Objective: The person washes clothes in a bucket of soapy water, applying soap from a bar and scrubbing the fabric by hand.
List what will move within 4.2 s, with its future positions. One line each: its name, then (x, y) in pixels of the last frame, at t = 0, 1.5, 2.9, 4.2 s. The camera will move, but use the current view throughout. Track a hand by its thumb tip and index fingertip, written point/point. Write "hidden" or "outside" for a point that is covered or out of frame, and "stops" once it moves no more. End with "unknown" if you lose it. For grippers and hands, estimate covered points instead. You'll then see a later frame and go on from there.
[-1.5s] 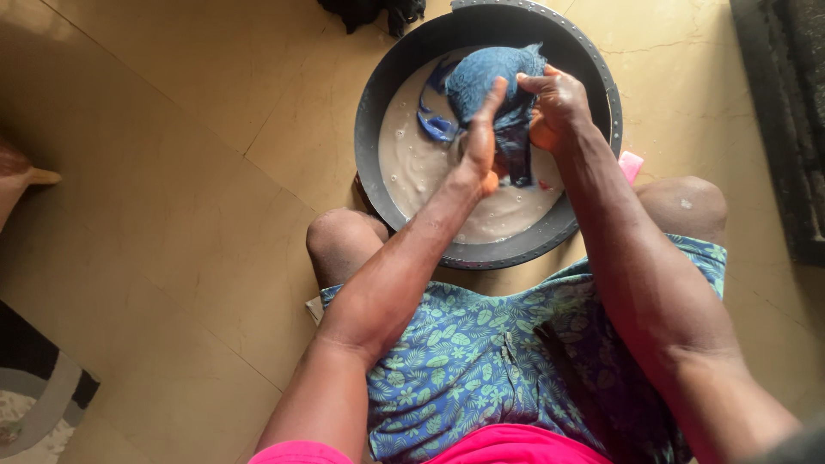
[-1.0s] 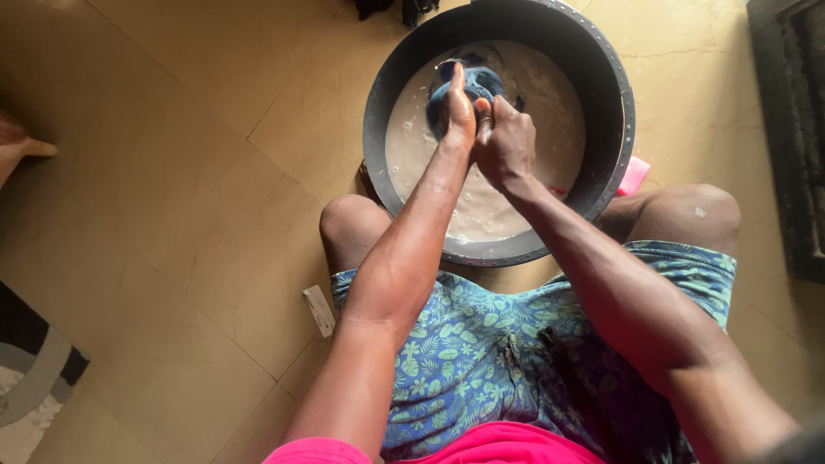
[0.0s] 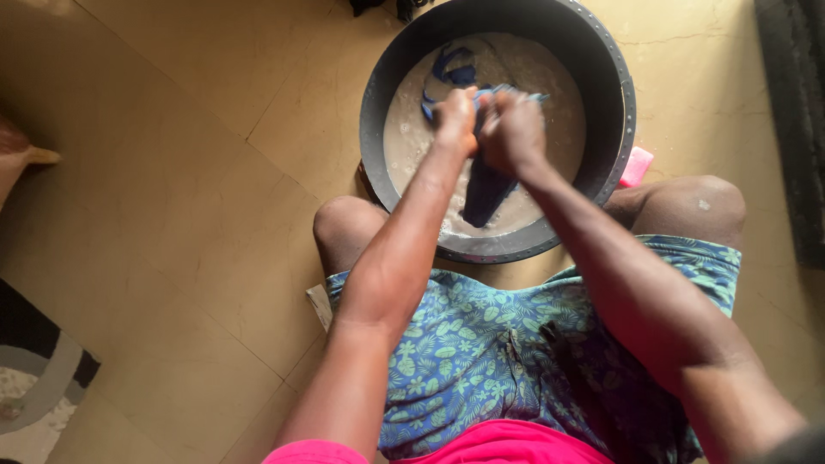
blue denim cloth: (490, 161) (490, 101) (480, 100) (517, 123)
left hand: (468, 78)/(484, 97) (477, 85)/(490, 96) (475, 71)/(477, 75) (456, 55)/(466, 95)
right hand: (484, 97)/(489, 112) (499, 69)/(491, 96) (475, 117)/(485, 119) (481, 108)/(489, 113)

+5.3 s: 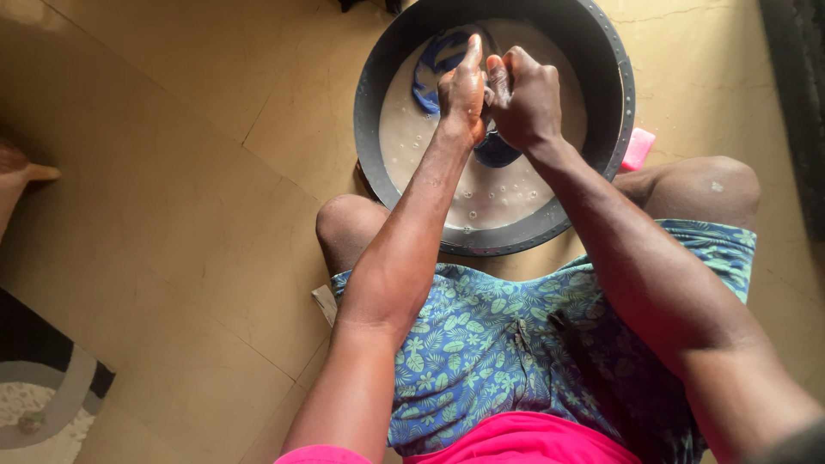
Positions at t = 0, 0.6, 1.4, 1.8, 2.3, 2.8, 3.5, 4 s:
blue denim cloth: (494, 144) (506, 151) (503, 110) (518, 139) (498, 96) (481, 151) (478, 85) (445, 99)
left hand: (471, 41)/(477, 72) (462, 53)/(480, 90) (470, 54)/(481, 54) (409, 39)/(433, 51) (458, 22)/(462, 43) (479, 84)/(483, 95) stops
right hand: (489, 58)/(500, 77) (477, 79)/(489, 87) (525, 104)/(516, 101) (495, 181)/(498, 169) (540, 61)/(538, 62) (482, 113)/(488, 108) (476, 103)/(479, 94) (473, 72)/(485, 75)

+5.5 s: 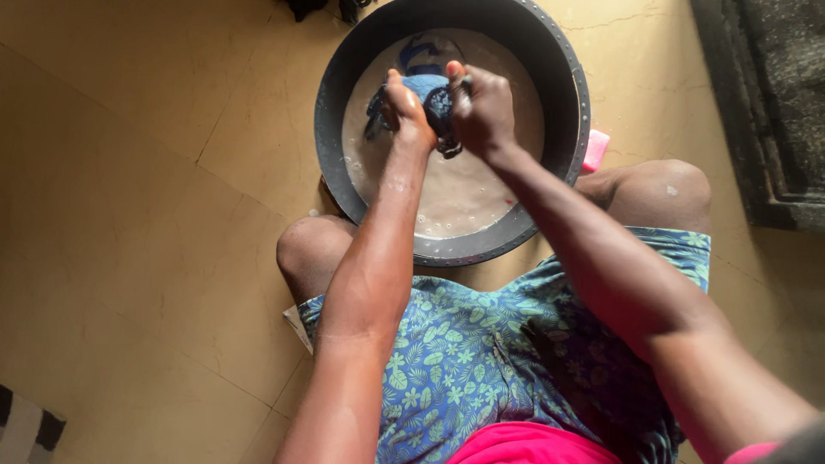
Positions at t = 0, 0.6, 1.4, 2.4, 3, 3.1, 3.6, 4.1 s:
blue denim cloth: (428, 101) (438, 101) (431, 92) (458, 116) (474, 113) (475, 110) (456, 74) (461, 75)
left hand: (408, 70)/(419, 69) (427, 77)/(447, 73) (416, 66)/(418, 66) (457, 76)/(462, 96) (467, 79)/(469, 124) (456, 78)/(470, 111) (429, 79)/(430, 96) (472, 69)/(463, 87)
right hand: (436, 75)/(445, 98) (438, 74)/(448, 96) (454, 61)/(459, 83) (475, 68)/(479, 72) (468, 67)/(466, 80) (470, 70)/(467, 73) (436, 98)/(442, 86) (488, 9)/(466, 31)

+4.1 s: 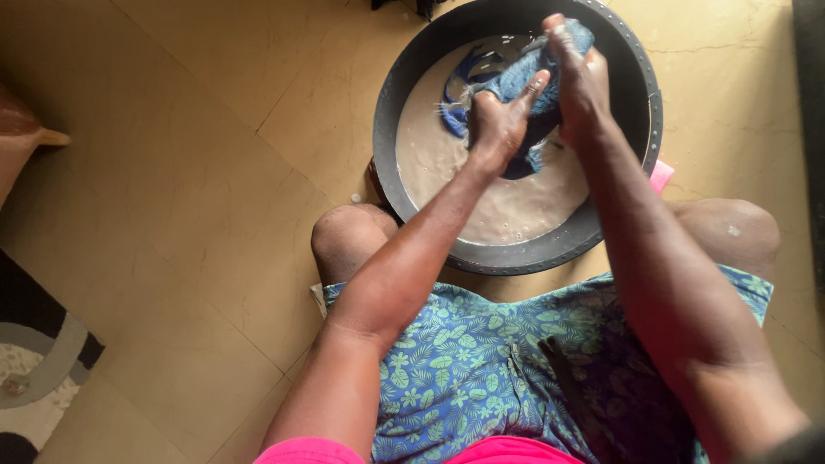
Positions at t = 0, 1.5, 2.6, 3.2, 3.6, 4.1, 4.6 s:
blue denim cloth: (531, 88) (511, 108) (504, 107) (508, 108) (512, 107) (487, 87) (509, 118)
left hand: (544, 83)/(530, 99) (500, 62)/(503, 80) (498, 86)/(496, 80) (494, 75)/(496, 69) (502, 83)/(506, 78) (476, 74)/(491, 70) (461, 66)/(468, 77)
right hand: (571, 25)/(544, 45) (516, 92)/(522, 79) (513, 77)/(523, 84) (526, 75)/(535, 55) (522, 72)/(523, 77) (488, 112)/(505, 74) (478, 121)/(472, 116)

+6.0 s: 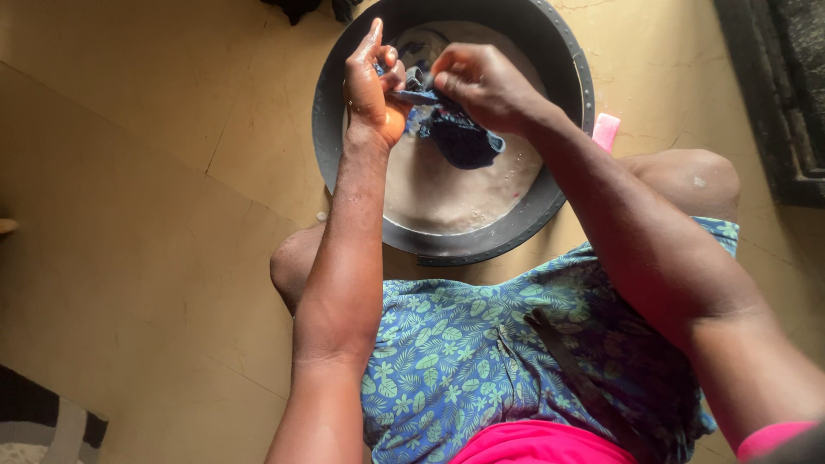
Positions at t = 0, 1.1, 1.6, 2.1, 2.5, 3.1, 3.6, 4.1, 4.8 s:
blue denim cloth: (460, 131) (449, 111) (442, 134) (435, 156) (434, 135) (454, 93) (443, 94) (415, 77) (441, 75)
left hand: (373, 20)/(379, 58) (425, 84)/(418, 93) (416, 78)/(405, 81) (417, 77)/(408, 85) (380, 19)/(380, 30) (433, 65)/(450, 79) (416, 68)/(442, 81) (384, 59)/(402, 79) (426, 54)/(410, 65)
right hand: (434, 85)/(434, 91) (506, 28)/(518, 22) (472, 165)/(472, 151) (452, 171)/(450, 164) (439, 142)/(439, 139) (448, 116)/(446, 114) (431, 86)/(431, 91) (408, 108)/(426, 133) (458, 82)/(458, 55)

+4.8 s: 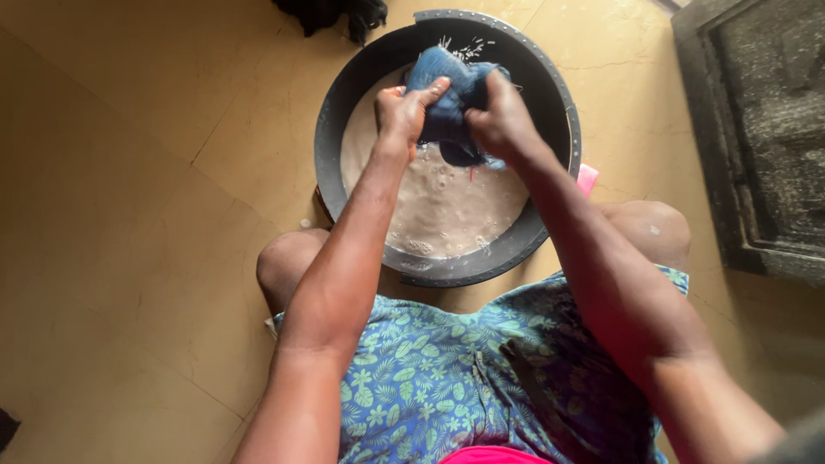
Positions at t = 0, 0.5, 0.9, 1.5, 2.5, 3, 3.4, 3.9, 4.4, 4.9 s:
blue denim cloth: (454, 103) (439, 99) (447, 112) (458, 131) (441, 103) (450, 117) (436, 168) (449, 128) (452, 128) (450, 108)
left hand: (443, 81)/(425, 90) (428, 108)/(441, 112) (410, 66)/(437, 72) (447, 79)/(459, 99) (414, 88)/(425, 93) (430, 85)/(450, 94) (411, 76)/(430, 102) (420, 96)/(425, 110) (465, 99)/(467, 125) (438, 86)/(448, 110)
right hand: (469, 111)/(472, 88) (454, 83)/(455, 124) (465, 77)/(465, 90) (467, 78)/(454, 95) (423, 142)/(430, 121) (469, 82)/(467, 108) (428, 125)/(452, 125) (415, 144)/(427, 154) (460, 92)/(460, 108) (442, 113)/(446, 112)

